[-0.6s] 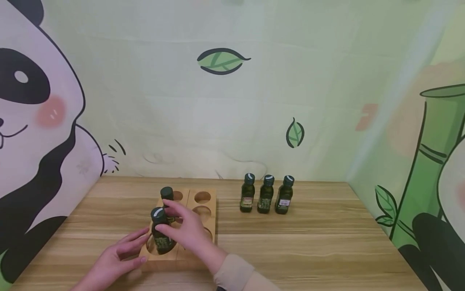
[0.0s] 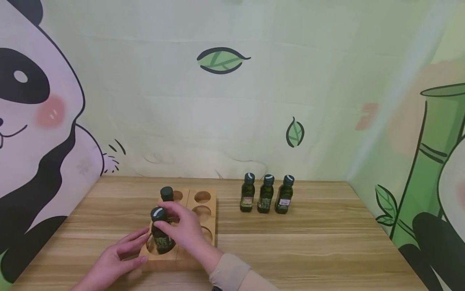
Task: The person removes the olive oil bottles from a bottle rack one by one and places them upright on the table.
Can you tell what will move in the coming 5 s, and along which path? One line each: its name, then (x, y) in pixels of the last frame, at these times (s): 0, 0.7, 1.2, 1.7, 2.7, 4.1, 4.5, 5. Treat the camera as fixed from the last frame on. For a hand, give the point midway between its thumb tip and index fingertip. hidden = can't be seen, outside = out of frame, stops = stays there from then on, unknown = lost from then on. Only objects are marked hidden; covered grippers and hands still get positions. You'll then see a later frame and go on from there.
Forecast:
dark olive oil bottle with green label and white-marked cap: (161, 232) (169, 221) (201, 214) (229, 214) (249, 220) stops
right hand: (160, 207) (170, 196) (201, 190) (227, 192) (246, 197) (257, 199) (255, 200) (252, 201)

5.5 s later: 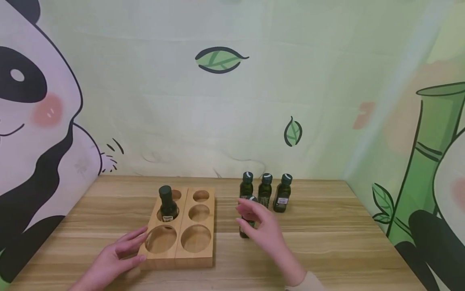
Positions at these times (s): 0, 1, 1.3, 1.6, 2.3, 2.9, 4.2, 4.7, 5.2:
dark olive oil bottle with white label and plain cap: (168, 205) (168, 205) (168, 205) (168, 205) (168, 205) (168, 204) (167, 203) (176, 198) (192, 206)
right hand: (234, 205) (196, 206) (188, 203) (182, 198) (173, 190) (168, 188) (169, 184) (178, 178) (193, 184)

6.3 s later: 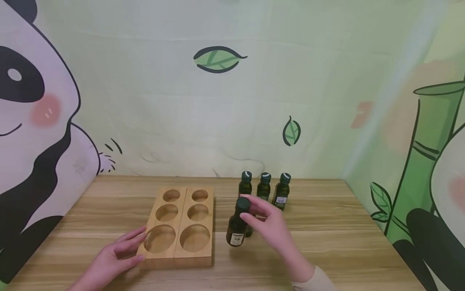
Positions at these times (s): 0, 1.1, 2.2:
dark olive oil bottle with white label and plain cap: (238, 223) (269, 215) (269, 216)
right hand: (238, 200) (265, 197) (265, 197)

